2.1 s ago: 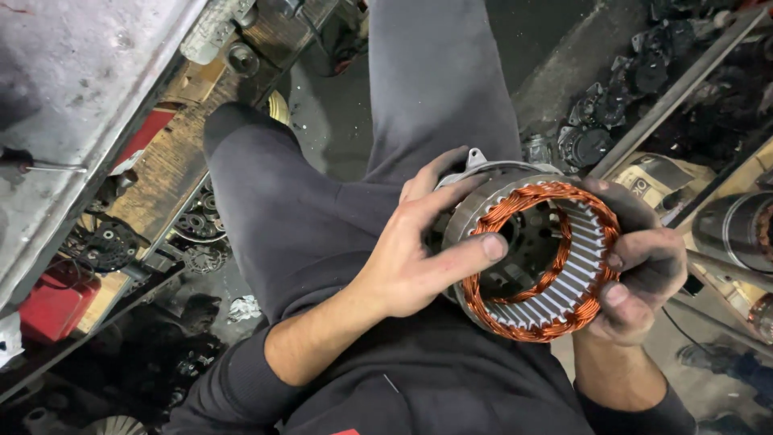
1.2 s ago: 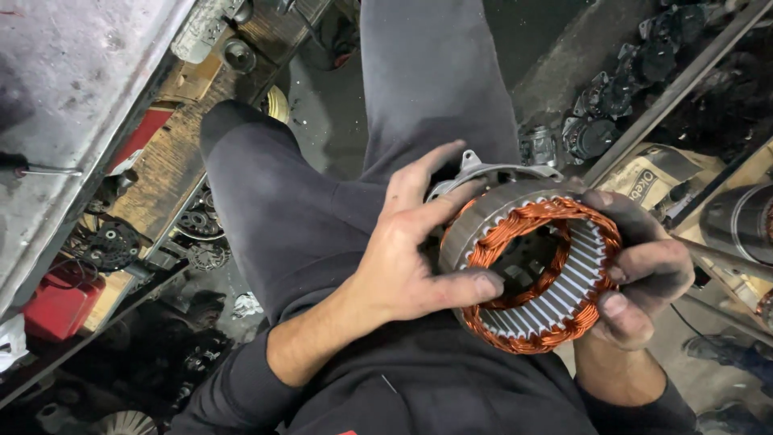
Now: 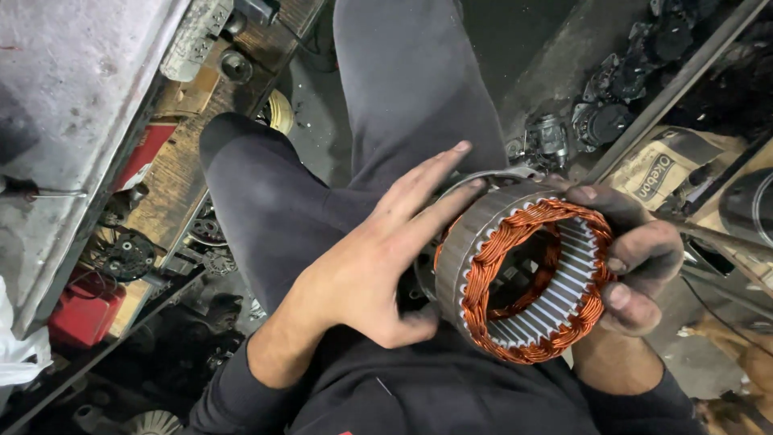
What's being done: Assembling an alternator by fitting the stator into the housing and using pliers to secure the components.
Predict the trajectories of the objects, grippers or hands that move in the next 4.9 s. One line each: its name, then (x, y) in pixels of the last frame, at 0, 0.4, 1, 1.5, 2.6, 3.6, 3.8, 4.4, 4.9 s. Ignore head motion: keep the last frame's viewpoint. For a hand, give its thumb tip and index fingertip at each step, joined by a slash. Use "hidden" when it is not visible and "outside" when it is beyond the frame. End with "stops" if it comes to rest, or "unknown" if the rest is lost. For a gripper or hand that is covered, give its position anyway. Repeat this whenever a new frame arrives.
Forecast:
stator with copper windings: (523, 273) (523, 273) (514, 271) (514, 264) (513, 280) (531, 265) (535, 267) (549, 276) (543, 276)
silver alternator rear housing: (465, 217) (465, 219) (474, 241) (477, 241) (503, 247) (480, 238) (471, 240) (462, 272) (465, 274)
left hand: (431, 319)/(472, 181) (472, 336)/(473, 188) (459, 328)/(458, 184) (460, 324)/(458, 177) (458, 324)/(460, 193) (493, 331)/(487, 185) (498, 340)/(489, 190) (431, 298)/(488, 200) (433, 266)/(492, 202)
right hand: (613, 288)/(618, 257) (619, 289)/(615, 261) (525, 225)/(495, 159) (503, 176)/(511, 173) (630, 245)/(538, 166) (526, 309)/(524, 272) (541, 282)/(551, 229) (539, 345)/(598, 191) (534, 347)/(599, 184)

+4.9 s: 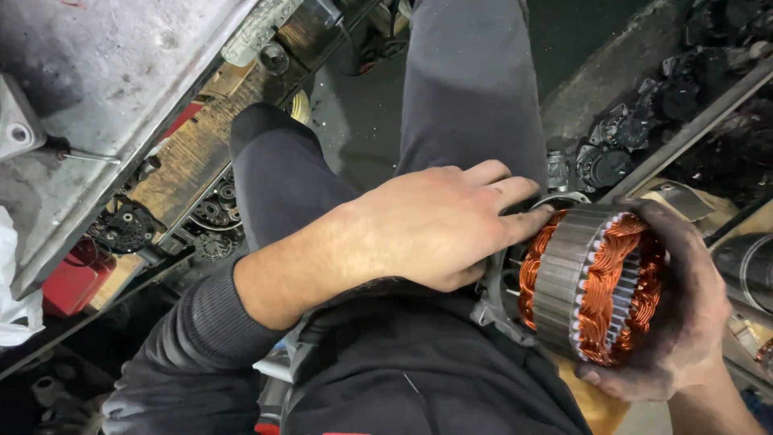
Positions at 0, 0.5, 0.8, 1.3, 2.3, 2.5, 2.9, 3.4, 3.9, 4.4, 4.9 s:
stator with copper windings: (589, 284) (594, 279) (600, 278) (600, 275) (601, 273) (600, 272) (602, 272) (595, 269) (597, 267) (603, 263) (611, 262)
silver alternator rear housing: (507, 275) (512, 272) (518, 264) (519, 261) (517, 259) (516, 257) (517, 256) (519, 255) (517, 252) (519, 246) (520, 244)
left hand: (475, 265)/(543, 210) (480, 263)/(555, 201) (480, 266)/(489, 245) (494, 334)/(496, 253) (485, 298)/(495, 256) (489, 301)/(495, 254) (490, 295)/(492, 258) (497, 297)/(486, 255) (497, 292)/(481, 262) (503, 322)/(488, 270) (500, 319)/(494, 272)
right hand: (576, 351)/(653, 205) (608, 359)/(658, 199) (623, 357)/(664, 200) (612, 346)/(663, 196) (611, 344)/(664, 198) (607, 341)/(661, 196) (606, 340)/(658, 194) (599, 338)/(660, 193) (599, 336)/(668, 195) (602, 334)/(675, 195) (615, 333)/(674, 194)

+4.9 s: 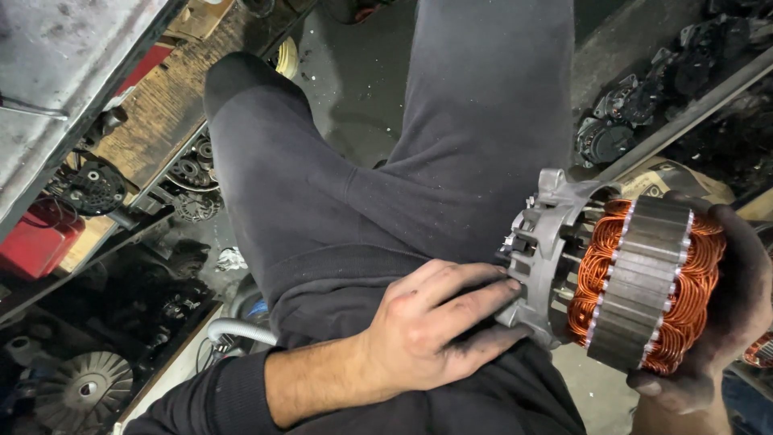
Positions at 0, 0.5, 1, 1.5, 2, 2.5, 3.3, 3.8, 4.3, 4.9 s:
stator with copper windings: (645, 284) (644, 285) (644, 287) (639, 283) (630, 280) (632, 279) (630, 287) (613, 279) (586, 302) (483, 313)
silver alternator rear housing: (542, 256) (543, 258) (542, 258) (546, 247) (539, 245) (538, 249) (541, 262) (533, 263) (509, 310) (421, 320)
left hand: (514, 335)/(513, 287) (516, 339)/(517, 293) (513, 344)/(545, 301) (505, 333)/(563, 297) (505, 321)/(544, 287) (495, 336)/(554, 270) (494, 342)/(518, 260) (499, 339)/(506, 204) (484, 420)/(480, 250) (419, 407)/(412, 281)
right hand: (646, 364)/(726, 214) (648, 369)/(731, 212) (643, 373)/(732, 216) (641, 365)/(725, 210) (631, 364)/(718, 209) (625, 364)/(715, 213) (619, 363)/(708, 212) (585, 362)/(686, 208) outside/(665, 361) (465, 401)/(530, 214)

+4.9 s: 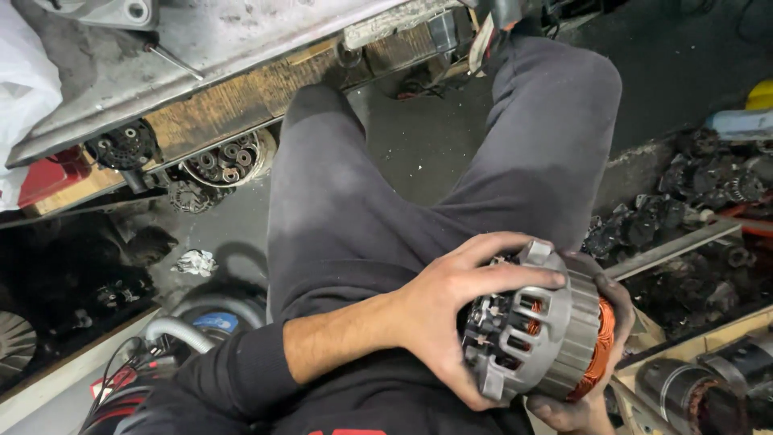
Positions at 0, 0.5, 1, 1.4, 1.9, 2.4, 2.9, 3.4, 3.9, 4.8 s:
stator with copper windings: (577, 329) (553, 320) (526, 274) (586, 220) (549, 233) (565, 279) (578, 258) (583, 252) (587, 239) (592, 247)
silver alternator rear housing: (517, 324) (493, 313) (472, 277) (573, 293) (547, 297) (590, 333) (605, 312) (602, 307) (607, 291) (577, 306)
left hand: (495, 394)/(545, 286) (475, 385)/(520, 269) (346, 199)/(447, 194) (500, 246)/(550, 195) (508, 209)/(527, 225) (543, 253)/(551, 276) (545, 242)/(562, 258) (549, 228)/(566, 251) (556, 219)/(563, 229) (555, 247)/(568, 201)
right hand: (541, 395)/(613, 274) (514, 383)/(588, 262) (542, 290)/(546, 211) (661, 310)/(597, 209) (681, 304)/(684, 246) (537, 383)/(683, 288) (556, 365)/(692, 271) (539, 358)/(683, 269) (536, 341)/(691, 263) (646, 319)/(622, 236)

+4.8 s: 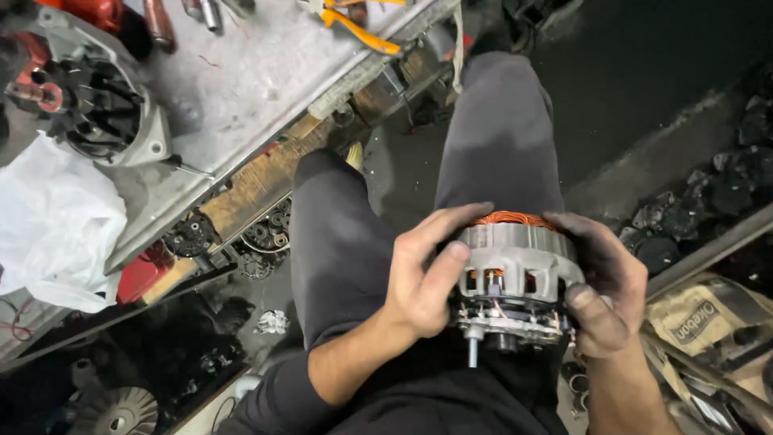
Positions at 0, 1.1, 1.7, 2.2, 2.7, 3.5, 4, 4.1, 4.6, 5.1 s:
stator with copper windings: (513, 238) (502, 218) (522, 263) (518, 264) (502, 176) (496, 202) (503, 188) (507, 190) (505, 184) (489, 185)
silver alternator rear housing: (512, 294) (512, 265) (522, 317) (515, 314) (499, 236) (493, 214) (503, 257) (508, 259) (505, 250) (492, 254)
left hand: (464, 249)/(481, 203) (486, 243)/(473, 198) (483, 280)/(495, 228) (460, 294)/(479, 232) (455, 173)/(469, 154) (433, 230)/(416, 156) (439, 187)/(475, 153) (453, 205)/(482, 166) (463, 182)/(482, 164) (427, 220)/(428, 184)
right hand: (575, 293)/(558, 218) (520, 304)/(531, 298) (557, 326)/(605, 265) (571, 332)/(571, 242) (591, 210)/(547, 165) (577, 176)/(540, 161) (601, 255)/(555, 172) (585, 261)/(552, 176) (564, 244)/(538, 170) (560, 241)/(525, 170)

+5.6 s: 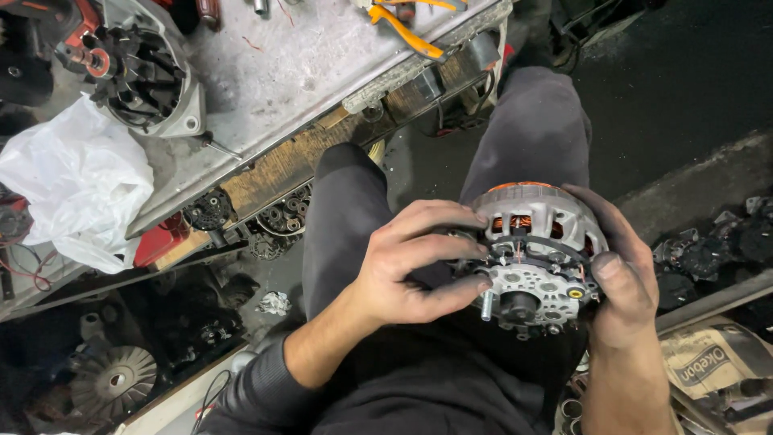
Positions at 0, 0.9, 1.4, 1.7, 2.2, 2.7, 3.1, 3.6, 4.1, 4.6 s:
stator with copper windings: (531, 201) (527, 184) (536, 185) (542, 206) (536, 252) (545, 214) (486, 190) (483, 182) (485, 176) (509, 156)
silver alternator rear housing: (527, 271) (519, 254) (523, 251) (528, 268) (520, 307) (538, 234) (475, 199) (481, 186) (482, 175) (511, 134)
long-nose pliers with black and orange handles: outside outside outside outside outside outside outside outside outside (679, 76)
left hand: (481, 288)/(478, 253) (489, 245)/(494, 219) (490, 247)/(495, 230) (483, 267)/(495, 218) (471, 257)/(491, 212) (442, 250)/(475, 183) (393, 166)/(436, 152) (403, 165)/(434, 145) (404, 135)/(440, 134) (456, 74)/(471, 94)
right hand: (605, 264)/(570, 192) (576, 241)/(565, 184) (585, 235)/(571, 186) (584, 274)/(580, 196) (575, 303)/(583, 238) (669, 224)/(589, 191) (560, 187)/(567, 153) outside outside (687, 124)/(644, 72)

